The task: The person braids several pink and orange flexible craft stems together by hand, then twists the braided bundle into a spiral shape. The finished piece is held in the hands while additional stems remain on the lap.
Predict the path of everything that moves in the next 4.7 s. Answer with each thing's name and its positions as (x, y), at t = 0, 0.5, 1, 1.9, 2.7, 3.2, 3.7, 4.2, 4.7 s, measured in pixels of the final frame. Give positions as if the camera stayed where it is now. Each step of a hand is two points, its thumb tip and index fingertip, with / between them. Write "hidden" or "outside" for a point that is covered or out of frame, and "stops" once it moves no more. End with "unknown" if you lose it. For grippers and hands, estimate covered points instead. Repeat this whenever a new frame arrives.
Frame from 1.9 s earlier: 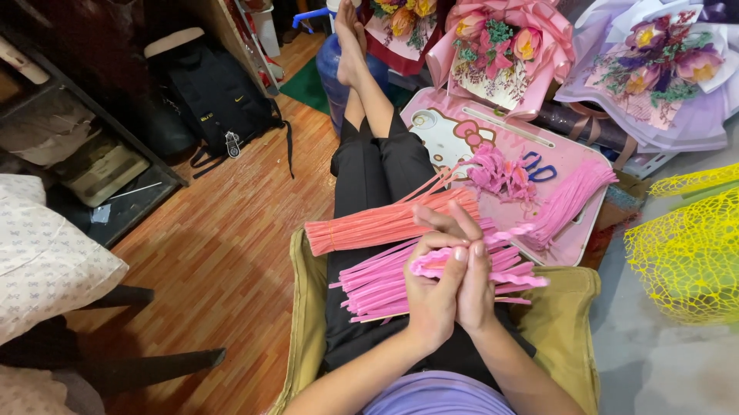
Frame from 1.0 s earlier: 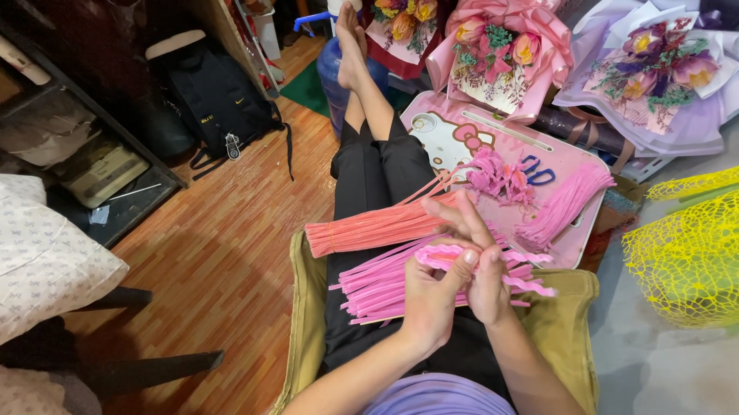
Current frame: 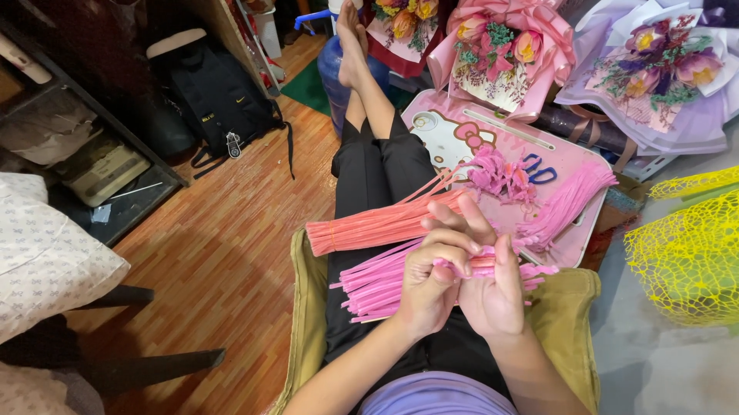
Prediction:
braided pink and orange pipe cleaner piece: (485, 264) (481, 266) (486, 249) (493, 254) (475, 259) (471, 256) (470, 256) (459, 247) (470, 244)
left hand: (441, 258)/(481, 245) (442, 246)/(465, 230) (457, 246)/(465, 226) (477, 242)/(482, 232) (477, 247)/(473, 251) (475, 249)/(470, 247) (477, 251)/(479, 243) (471, 238)/(467, 229) (448, 227)/(469, 221)
right hand: (509, 240)/(469, 198) (508, 245)/(472, 199) (475, 260)/(487, 181) (506, 257)/(475, 184) (500, 246)/(465, 191) (496, 241)/(470, 185) (492, 232)/(462, 171) (469, 246)/(454, 177) (495, 229)/(454, 198)

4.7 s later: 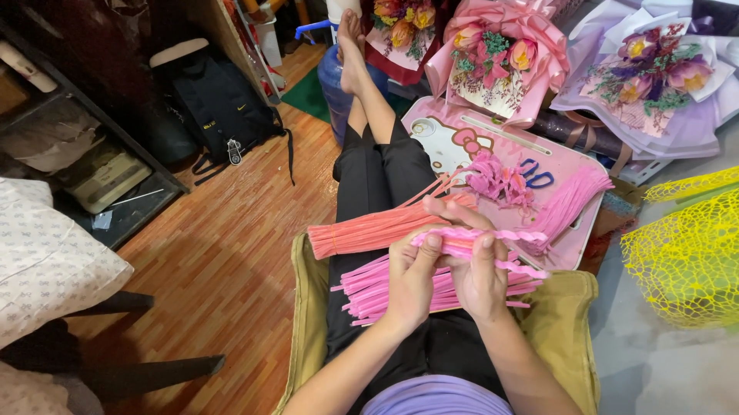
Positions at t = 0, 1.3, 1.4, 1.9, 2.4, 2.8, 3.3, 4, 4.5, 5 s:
braided pink and orange pipe cleaner piece: (468, 244) (459, 237) (459, 236) (438, 240) (434, 237) (429, 231) (436, 233) (443, 241) (413, 217) (423, 224)
left hand: (446, 228)/(466, 222) (454, 228)/(455, 225) (463, 236)/(457, 229) (437, 228)/(433, 228) (434, 227)/(428, 230) (428, 220)/(423, 230) (435, 225)/(432, 228) (450, 237)/(445, 233) (411, 208)/(409, 210) (423, 216)/(423, 221)
right hand: (491, 230)/(451, 200) (473, 225)/(476, 220) (476, 223)/(481, 225) (441, 241)/(458, 223) (443, 240)/(464, 221) (437, 241)/(458, 222) (443, 239)/(458, 227) (462, 231)/(462, 231) (446, 235)/(463, 210) (429, 235)/(435, 218)

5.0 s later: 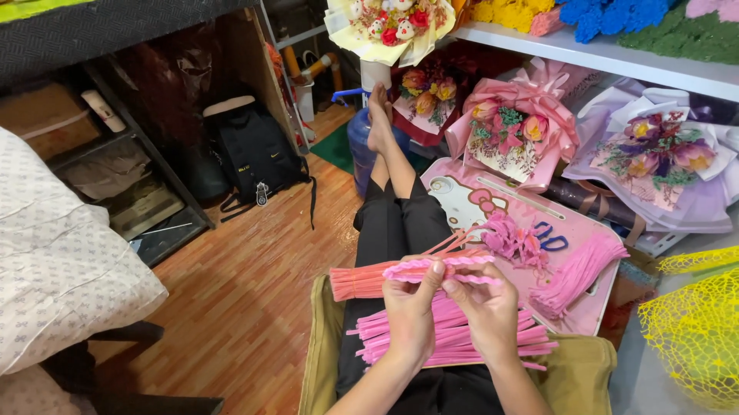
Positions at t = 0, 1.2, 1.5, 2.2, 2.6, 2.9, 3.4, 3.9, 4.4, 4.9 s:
braided pink and orange pipe cleaner piece: (440, 271) (431, 271) (410, 265) (417, 260) (414, 264) (420, 273) (404, 254) (399, 254) (402, 261) (410, 273)
left hand: (441, 262)/(440, 267) (454, 270)/(446, 273) (426, 257)/(423, 261) (438, 254)/(433, 260) (432, 257)/(427, 265) (428, 259)/(434, 262) (416, 241)/(411, 256) (421, 244)/(415, 258) (427, 251)/(425, 262) (439, 270)/(432, 278)
right hand: (445, 281)/(451, 266) (464, 249)/(463, 253) (420, 280)/(422, 291) (428, 243)/(432, 256) (424, 267)/(423, 279) (429, 269)/(434, 282) (420, 271)/(418, 268) (423, 262)/(424, 263) (424, 258)/(427, 258) (437, 276)/(443, 266)

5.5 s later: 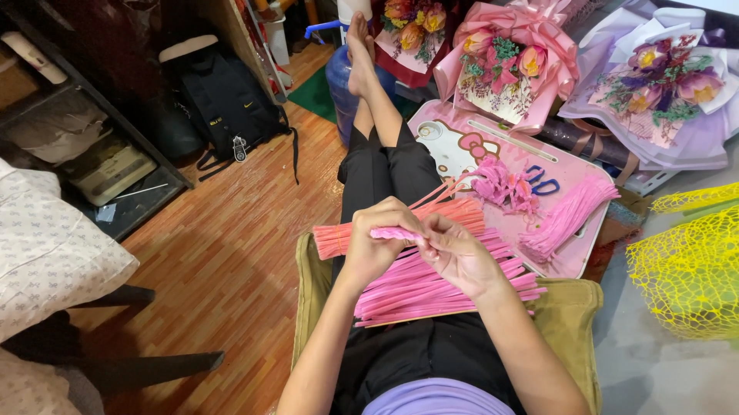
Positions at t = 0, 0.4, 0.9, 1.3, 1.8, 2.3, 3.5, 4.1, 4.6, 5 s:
braided pink and orange pipe cleaner piece: (400, 235) (411, 221) (416, 220) (420, 224) (421, 228) (423, 233) (418, 235) (420, 237) (424, 236) (430, 230)
left hand: (432, 235)/(423, 239) (437, 225)/(435, 211) (442, 216)/(449, 213) (452, 219)/(442, 223) (434, 212)/(438, 233) (428, 220)/(445, 220) (419, 212)/(439, 215) (418, 211)/(435, 213) (433, 223)/(451, 209) (436, 220)/(424, 230)
right hand: (427, 238)/(423, 230) (425, 234)/(422, 234) (427, 233)/(427, 234) (429, 238)/(433, 240) (423, 240)/(429, 246) (421, 241)/(427, 247) (418, 252)/(426, 259) (418, 250)/(427, 258) (419, 247)/(425, 253) (430, 246)/(438, 254)

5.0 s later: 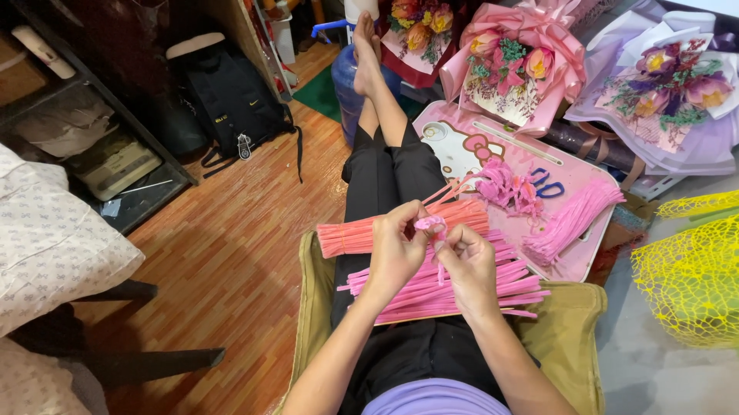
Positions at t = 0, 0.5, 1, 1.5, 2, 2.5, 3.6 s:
braided pink and orange pipe cleaner piece: (435, 231) (440, 228) (439, 228) (429, 238) (489, 260) (445, 235) (448, 248)
left hand: (441, 220)/(429, 231) (448, 222)/(457, 221) (454, 230)/(452, 216) (449, 234)/(453, 230) (480, 257)/(500, 252) (449, 216)/(464, 205) (457, 227)/(470, 239)
right hand: (434, 246)/(442, 254) (442, 244)/(448, 250) (445, 243)/(451, 249) (441, 250)/(445, 256) (486, 268)/(493, 282) (445, 248)/(454, 258) (442, 249)/(443, 258)

